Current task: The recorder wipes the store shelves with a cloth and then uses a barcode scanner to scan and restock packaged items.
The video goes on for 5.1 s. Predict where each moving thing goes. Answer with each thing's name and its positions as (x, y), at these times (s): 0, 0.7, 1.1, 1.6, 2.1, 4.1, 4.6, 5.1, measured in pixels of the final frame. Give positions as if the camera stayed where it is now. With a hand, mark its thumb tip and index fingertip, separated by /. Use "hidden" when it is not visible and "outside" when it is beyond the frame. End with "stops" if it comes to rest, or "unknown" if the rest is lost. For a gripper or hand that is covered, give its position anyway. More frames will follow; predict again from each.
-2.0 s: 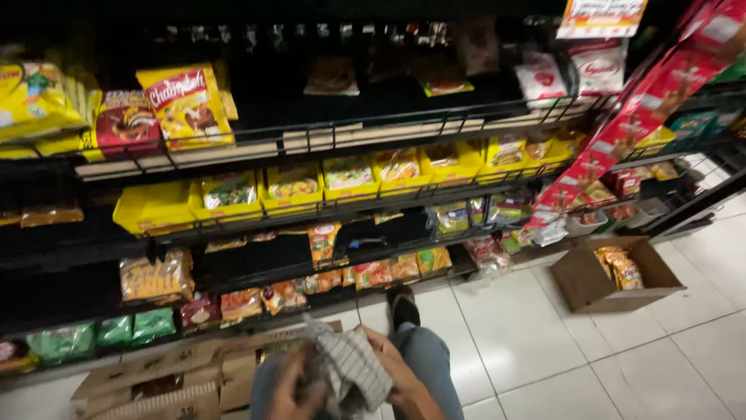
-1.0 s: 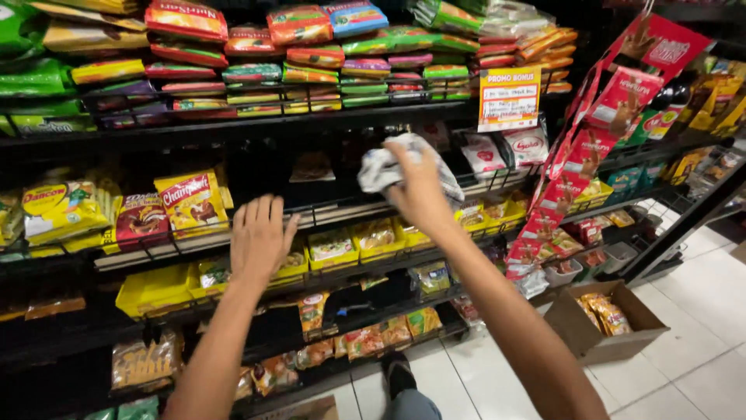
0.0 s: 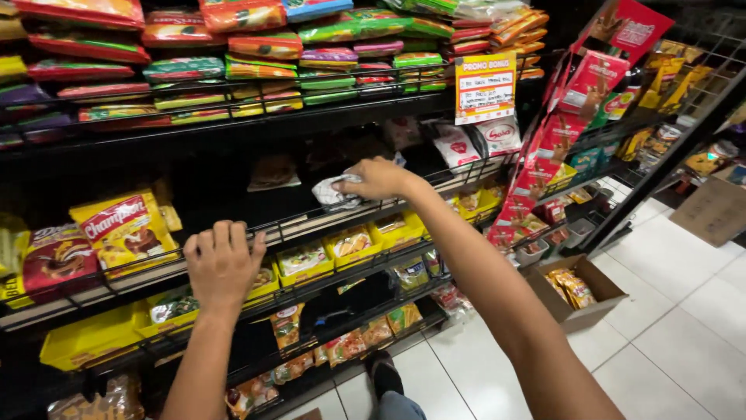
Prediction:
grey checkered cloth: (340, 190) (289, 201) (325, 192) (294, 200) (256, 207) hidden hidden (311, 400)
left hand: (261, 233)/(239, 232) (261, 232)/(239, 233) (259, 232)/(238, 231) (257, 234)/(237, 233) (260, 235)/(237, 222) (351, 157)/(345, 141) (329, 178)/(322, 177) (285, 166)/(286, 151)
right hand: (340, 187)/(355, 183) (282, 204)/(294, 188) (323, 189)/(333, 178) (286, 198)/(303, 185) (258, 209)/(264, 199) unknown

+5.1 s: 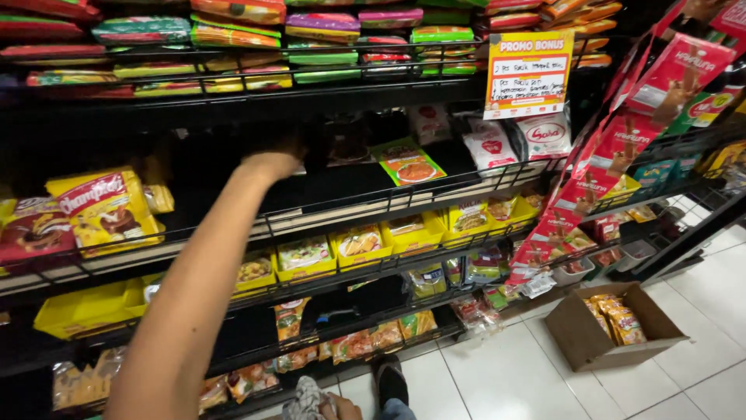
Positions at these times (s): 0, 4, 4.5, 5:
grey checkered cloth: (309, 400) hidden hidden (296, 407)
yellow Promo Bonus sign: (528, 75) (528, 75) (534, 62) (569, 104)
left hand: (298, 154)/(303, 138) (428, 117)/(422, 107) (492, 80)/(495, 95) (508, 130)/(514, 122)

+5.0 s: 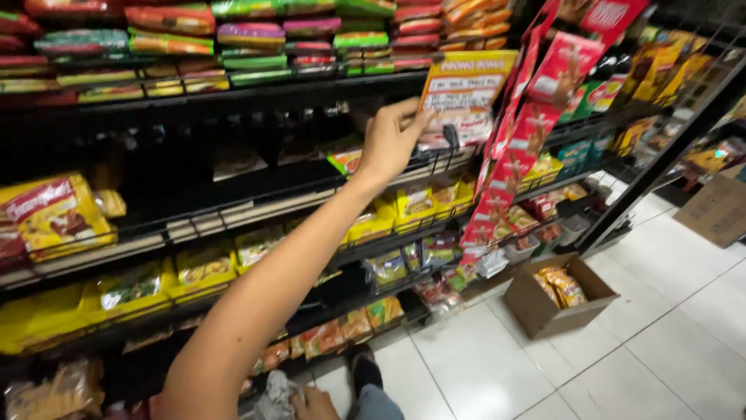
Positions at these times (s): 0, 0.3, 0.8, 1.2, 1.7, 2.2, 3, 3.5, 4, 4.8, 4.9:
grey checkered cloth: (276, 397) outside outside outside outside (296, 405) (356, 196) (397, 173) (449, 163) (409, 183) (402, 200)
yellow Promo Bonus sign: (466, 86) (408, 226) (368, 260) stops
left hand: (428, 112)/(434, 106) (386, 248)/(392, 249) (353, 281)/(358, 277) (346, 279)/(352, 277) (353, 278)/(361, 277) (330, 296)/(330, 295) (249, 209)/(235, 218) (249, 212)/(238, 221) (260, 201)/(245, 213) stops
right hand: (292, 398)/(299, 397) (293, 402)/(293, 397) (290, 408)/(291, 404) (289, 411)/(290, 410) (285, 418)/(289, 398) (322, 389)/(325, 376) (343, 201)/(331, 186) (383, 188)/(405, 163) (438, 180)/(450, 166) (416, 205)/(419, 185) (409, 219)/(411, 193)

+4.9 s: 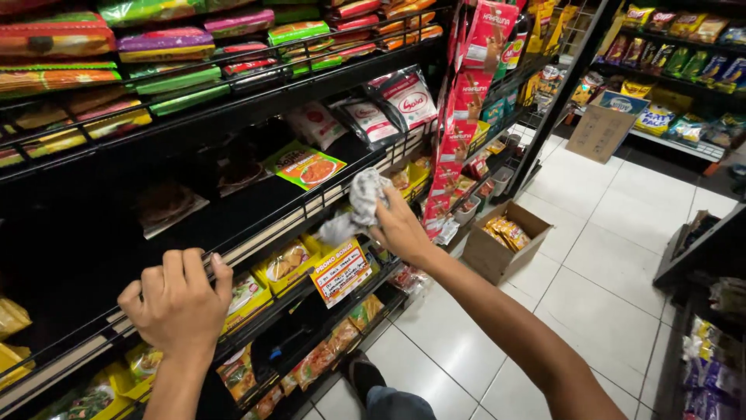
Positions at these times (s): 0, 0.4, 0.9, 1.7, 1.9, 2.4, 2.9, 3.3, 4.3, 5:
grey checkered cloth: (361, 204) (395, 175) (393, 195) (381, 199) (358, 226) (334, 197) (228, 291) (216, 299) outside outside
left hand: (208, 255)/(192, 276) (206, 259)/(190, 276) (203, 259)/(187, 274) (203, 254)/(192, 271) (201, 252)/(189, 271) (200, 251)/(185, 263) (189, 274)/(168, 253) outside outside outside
right hand: (373, 221)/(369, 194) (391, 163)/(406, 152) (398, 187)/(402, 158) (379, 187)/(384, 172) (348, 219)/(351, 190) (336, 183)/(339, 158) (228, 301)/(219, 269) (213, 305)/(203, 264) outside outside

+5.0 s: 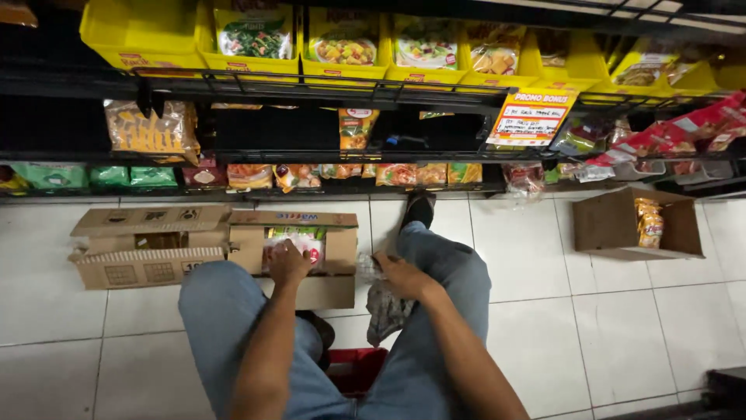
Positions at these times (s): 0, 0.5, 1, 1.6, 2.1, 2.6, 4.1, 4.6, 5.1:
grey checkered cloth: (385, 301) (372, 287) (376, 294) (330, 163) (299, 137) stops
white and red Ajinomoto packet: (297, 251) (291, 252) (298, 245) (254, 225) (256, 222) (281, 226) (336, 256) (288, 229) (271, 232)
black barcode scanner: (408, 141) (408, 141) (408, 141) (408, 141) (408, 141) (395, 126) (327, 290) (347, 256) (347, 263)
left hand: (307, 252)/(286, 241) (305, 255)/(293, 251) (303, 233)/(298, 230) (228, 224)/(230, 223) (229, 220)/(232, 216) (249, 218)/(251, 210) (312, 242)/(346, 254) (283, 231)/(298, 221) (252, 225)/(284, 207)
right hand: (380, 282)/(376, 254) (373, 274)/(369, 245) (374, 278)/(372, 252) (346, 148)/(357, 131) (330, 136)/(338, 104) (397, 137)/(404, 108) (355, 297)/(352, 277) (343, 286)/(349, 267) (342, 283)/(348, 277)

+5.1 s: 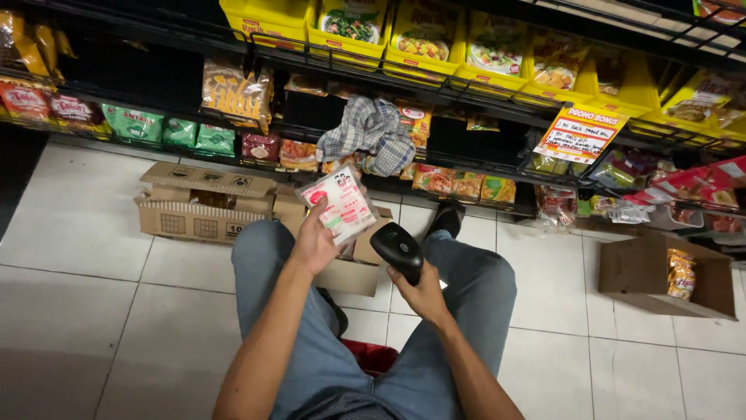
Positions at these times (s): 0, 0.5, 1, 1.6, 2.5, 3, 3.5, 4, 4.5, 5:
white and red Ajinomoto packet: (339, 205) (339, 207) (343, 208) (342, 207) (339, 205) (335, 204) (331, 204) (332, 205) (335, 208) (384, 254)
black barcode scanner: (397, 250) (395, 251) (396, 251) (397, 251) (394, 250) (394, 251) (400, 249) (401, 248) (407, 245) (439, 232)
left hand: (325, 196)/(351, 188) (329, 199)/(355, 188) (331, 201)/(354, 191) (332, 200)/(356, 190) (328, 198)/(349, 188) (325, 196)/(346, 186) (319, 197)/(343, 189) (321, 198)/(343, 190) (323, 201)/(346, 196) (376, 240)/(389, 240)
right hand: (390, 268)/(395, 265) (388, 272)/(394, 264) (390, 271)/(395, 265) (391, 271)/(396, 264) (389, 270)/(394, 259) (389, 271)/(393, 261) (394, 270)/(399, 278) (395, 271)/(398, 276) (397, 268)/(401, 273) (415, 254)/(421, 248)

